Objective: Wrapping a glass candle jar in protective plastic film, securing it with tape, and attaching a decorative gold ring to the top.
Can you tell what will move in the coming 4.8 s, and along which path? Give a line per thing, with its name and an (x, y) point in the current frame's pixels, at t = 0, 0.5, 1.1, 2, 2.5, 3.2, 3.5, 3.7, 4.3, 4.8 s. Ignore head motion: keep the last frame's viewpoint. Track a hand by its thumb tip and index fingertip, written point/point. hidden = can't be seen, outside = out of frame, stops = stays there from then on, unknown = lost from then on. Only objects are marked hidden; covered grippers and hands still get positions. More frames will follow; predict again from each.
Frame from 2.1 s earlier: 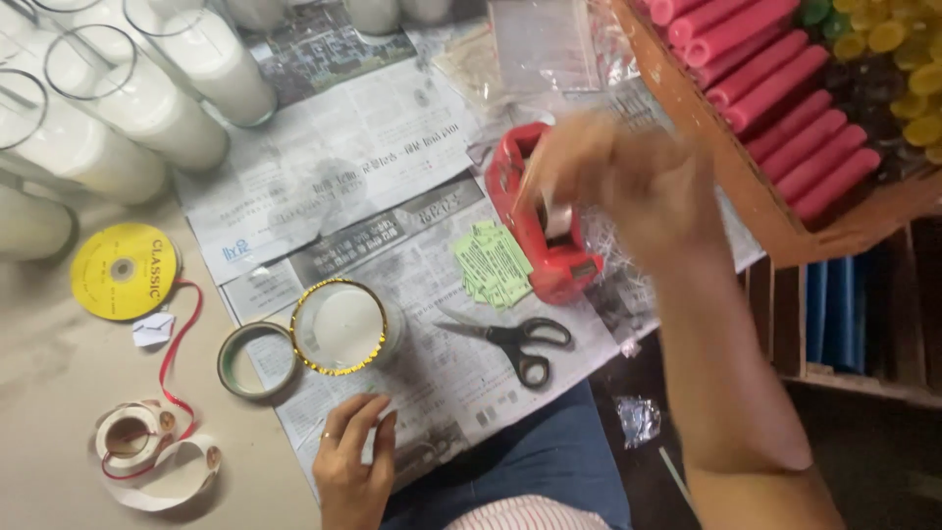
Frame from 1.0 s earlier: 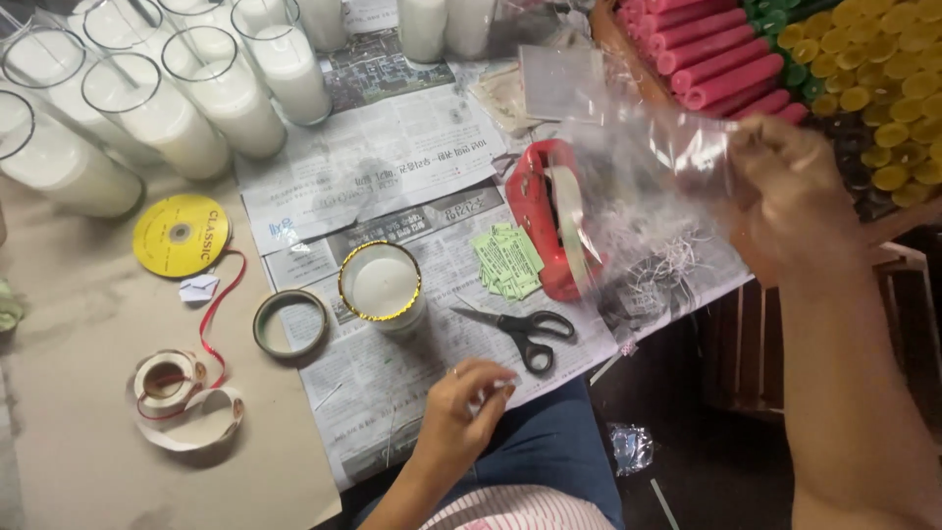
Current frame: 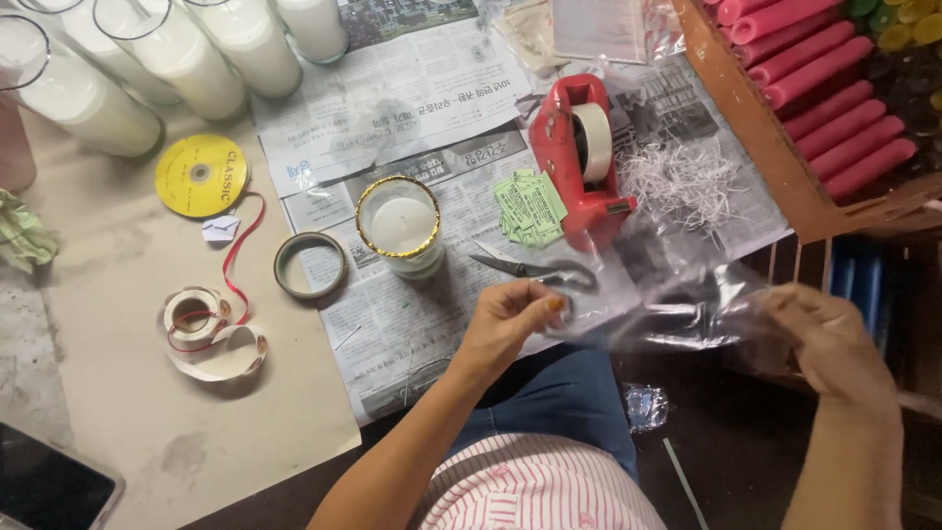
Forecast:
white candle in glass jar with gold rim: (403, 227) (403, 227) (403, 227) (403, 227) (398, 224) (506, 200) (479, 234) (467, 256) (458, 279) (388, 253)
clear plastic film sleeve: (662, 299) (553, 376) (533, 374) (488, 344) (338, 322) (385, 274) (456, 288) (445, 295) (426, 285) (389, 268)
left hand: (558, 304)/(563, 310) (516, 373)/(496, 406) (577, 432)/(589, 453) (445, 395)/(463, 382) (268, 377)/(291, 328) (336, 315)/(349, 272) (443, 295)/(438, 259) (453, 304)/(436, 262) (423, 311)/(421, 239) (392, 286)/(378, 260)
right hand: (765, 306)/(749, 307) (583, 363)/(596, 379) (515, 325)/(529, 288) (491, 313)/(500, 277) (393, 274)/(362, 182) (544, 201)/(581, 140) (531, 240)/(561, 189) (513, 266)/(545, 211) (465, 310)/(497, 225) (380, 283)/(399, 196)

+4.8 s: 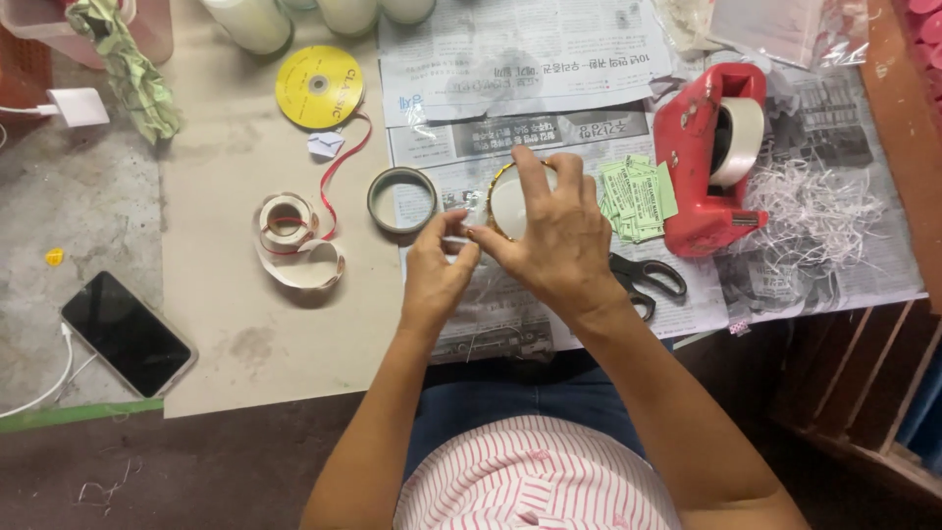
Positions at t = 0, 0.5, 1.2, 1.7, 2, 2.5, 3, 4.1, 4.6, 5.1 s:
white candle in glass jar with gold rim: (514, 205) (523, 199) (523, 199) (523, 199) (523, 199) (523, 199) (556, 209) (514, 228) (517, 248) (523, 250)
clear plastic film sleeve: (477, 224) (497, 254) (507, 233) (508, 167) (519, 158) (519, 166) (553, 163) (486, 228) (490, 251) (486, 254)
left hand: (476, 242)/(467, 213) (480, 253)/(472, 232) (468, 226)/(454, 203) (438, 145)/(422, 121) (433, 166)/(408, 99) (472, 181)/(462, 160) (551, 158)/(509, 158) (360, 197)/(378, 218) (391, 265)/(386, 242) (371, 287)/(378, 283)
right hand: (474, 236)/(519, 150) (573, 186)/(561, 166) (558, 198)/(552, 193) (581, 164)/(576, 160) (628, 148)/(628, 115) (655, 163)/(652, 166) (604, 266)/(602, 262) (626, 209)/(623, 213) (632, 233)/(629, 236) (635, 236)/(635, 237)

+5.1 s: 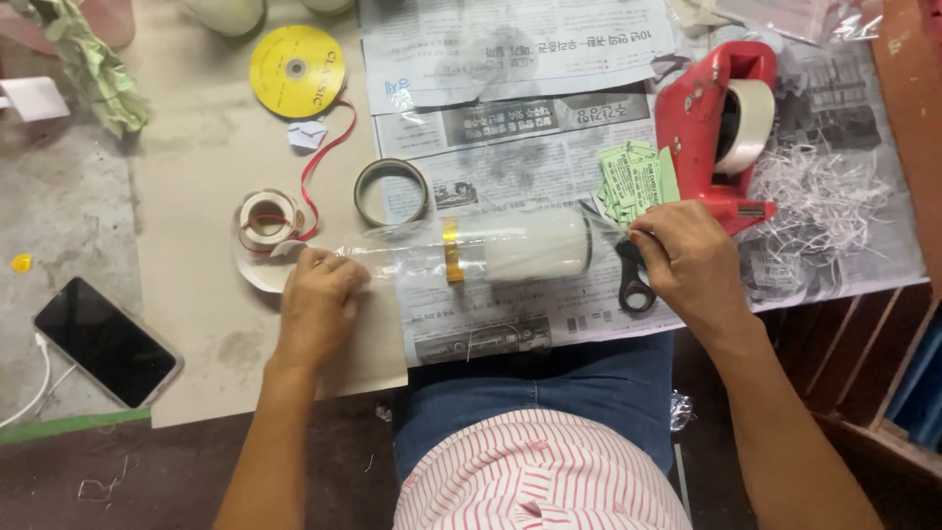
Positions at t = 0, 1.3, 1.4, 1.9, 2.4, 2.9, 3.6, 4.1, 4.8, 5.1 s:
white candle in glass jar with gold rim: (517, 247) (522, 248) (523, 250) (525, 241) (535, 238) (535, 235) (542, 228) (540, 238) stops
clear plastic film sleeve: (478, 250) (518, 248) (518, 251) (520, 241) (529, 239) (529, 237) (530, 233) (528, 242) stops
left hand: (360, 286)/(367, 281) (476, 271)/(478, 221) (471, 266)/(473, 227) (475, 232)/(469, 241) (488, 235)/(478, 244) (483, 232)/(466, 238) (473, 219)/(505, 214) (497, 281)/(506, 223) stops
right hand: (633, 229)/(633, 231) (572, 257)/(578, 214) (574, 254)/(577, 220) (588, 226)/(588, 225) (584, 252)/(586, 220) (592, 234)/(603, 233) (596, 216)/(605, 217) (684, 204)/(675, 208) (767, 205)/(766, 208) (726, 239)/(725, 243)

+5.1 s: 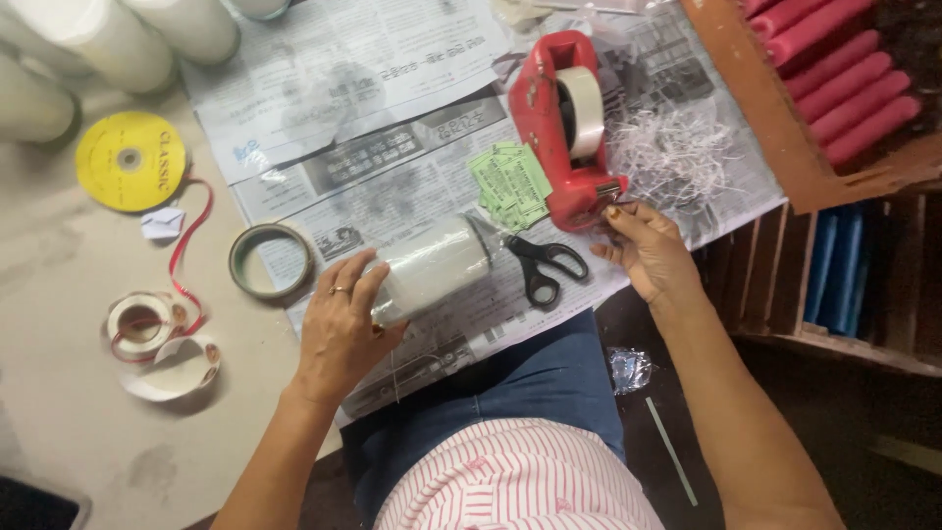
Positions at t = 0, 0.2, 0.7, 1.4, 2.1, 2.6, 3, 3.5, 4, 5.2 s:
white candle in glass jar with gold rim: (425, 269) (423, 272) (425, 273) (427, 269) (426, 272) (418, 277) (402, 284) (411, 284) (425, 276) (416, 264)
clear plastic film sleeve: (417, 274) (415, 276) (417, 278) (419, 274) (417, 277) (408, 282) (388, 291) (398, 294) (406, 296) (417, 268)
left hand: (399, 315)/(384, 265) (399, 314)/(385, 265) (397, 316)/(386, 265) (397, 319)/(382, 268) (400, 318)/(384, 268) (389, 332)/(361, 279) (388, 336)/(346, 276) (394, 338)/(331, 273) (448, 264)/(422, 252) (422, 247)/(415, 208)
right hand: (605, 215)/(606, 218) (563, 245)/(557, 238) (457, 249)/(460, 230) (617, 150)/(622, 141) (624, 212)/(625, 211) (545, 271)/(542, 258) (371, 302)/(370, 288) (362, 253)/(362, 232) (428, 306)/(443, 306) (415, 306)/(413, 276)

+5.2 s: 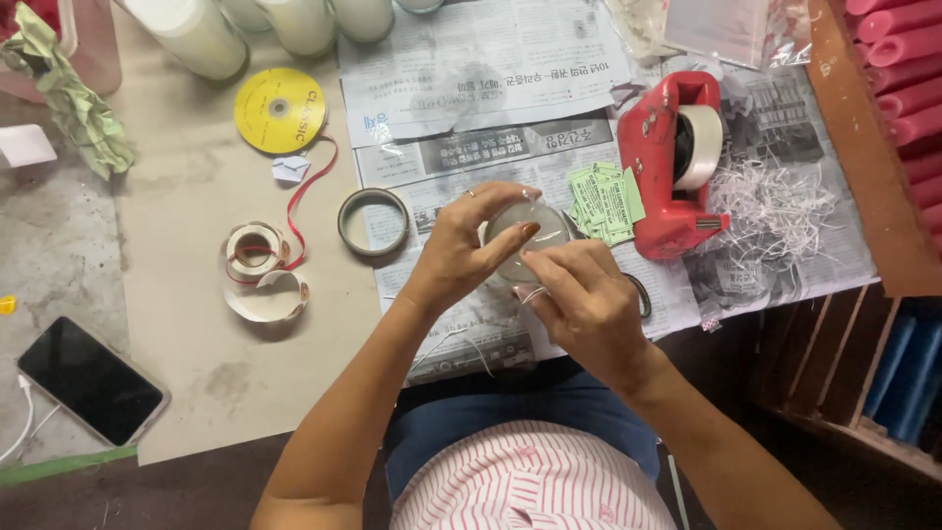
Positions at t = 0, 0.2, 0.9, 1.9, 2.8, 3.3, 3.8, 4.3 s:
left hand: (536, 230)/(537, 194) (535, 227)/(534, 204) (540, 262)/(533, 231) (541, 246)/(529, 234) (529, 235)/(523, 232) (522, 238)/(521, 237) stops
right hand: (518, 282)/(524, 253) (524, 280)/(515, 267) (530, 248)/(517, 236) (712, 250)/(714, 255) (550, 256)/(554, 241) (527, 231)/(545, 191) (727, 163)/(726, 166) (728, 212)/(725, 214)

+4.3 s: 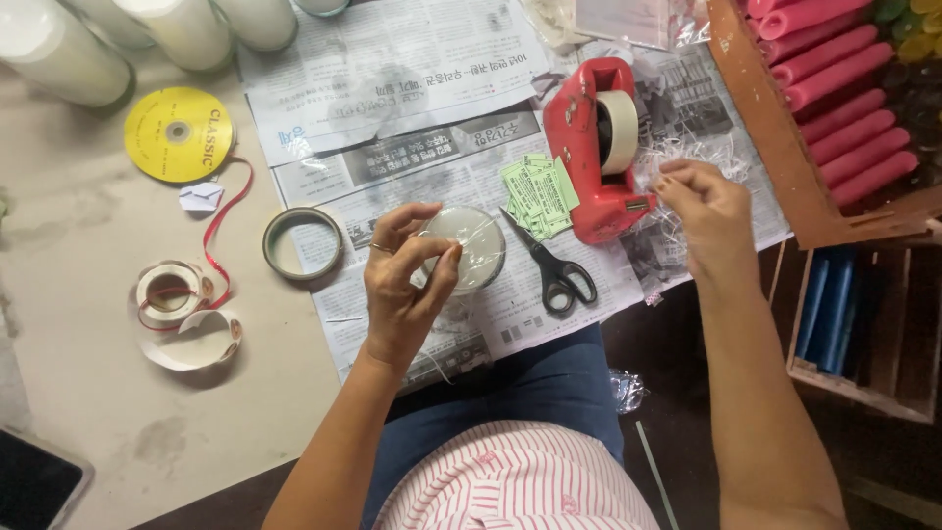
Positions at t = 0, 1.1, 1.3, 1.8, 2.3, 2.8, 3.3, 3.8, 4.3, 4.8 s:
white candle in glass jar with gold rim: (461, 253) (453, 255) (451, 254) (458, 262) (474, 292) (475, 256) (465, 259) stops
clear plastic film sleeve: (461, 258) (461, 257) (460, 256) (456, 264) (464, 260) (469, 263) (474, 226) (482, 234) (461, 243) (476, 256)
left hand: (455, 248)/(456, 251) (400, 268)/(423, 210) (400, 268)/(416, 210) (418, 305)/(471, 308) (508, 316)/(454, 234) (488, 306)/(452, 219) (442, 227)/(435, 215) (481, 238)/(468, 213) (463, 232)/(471, 243) (448, 290)/(372, 188)
right hand: (655, 192)/(652, 194) (468, 270)/(466, 257) (453, 270)/(450, 245) (437, 194)/(422, 222) (511, 315)/(515, 242) (512, 295)/(505, 204) (537, 212)/(537, 215) (455, 300)/(461, 187) (414, 255)/(425, 242) (434, 218)/(414, 230)

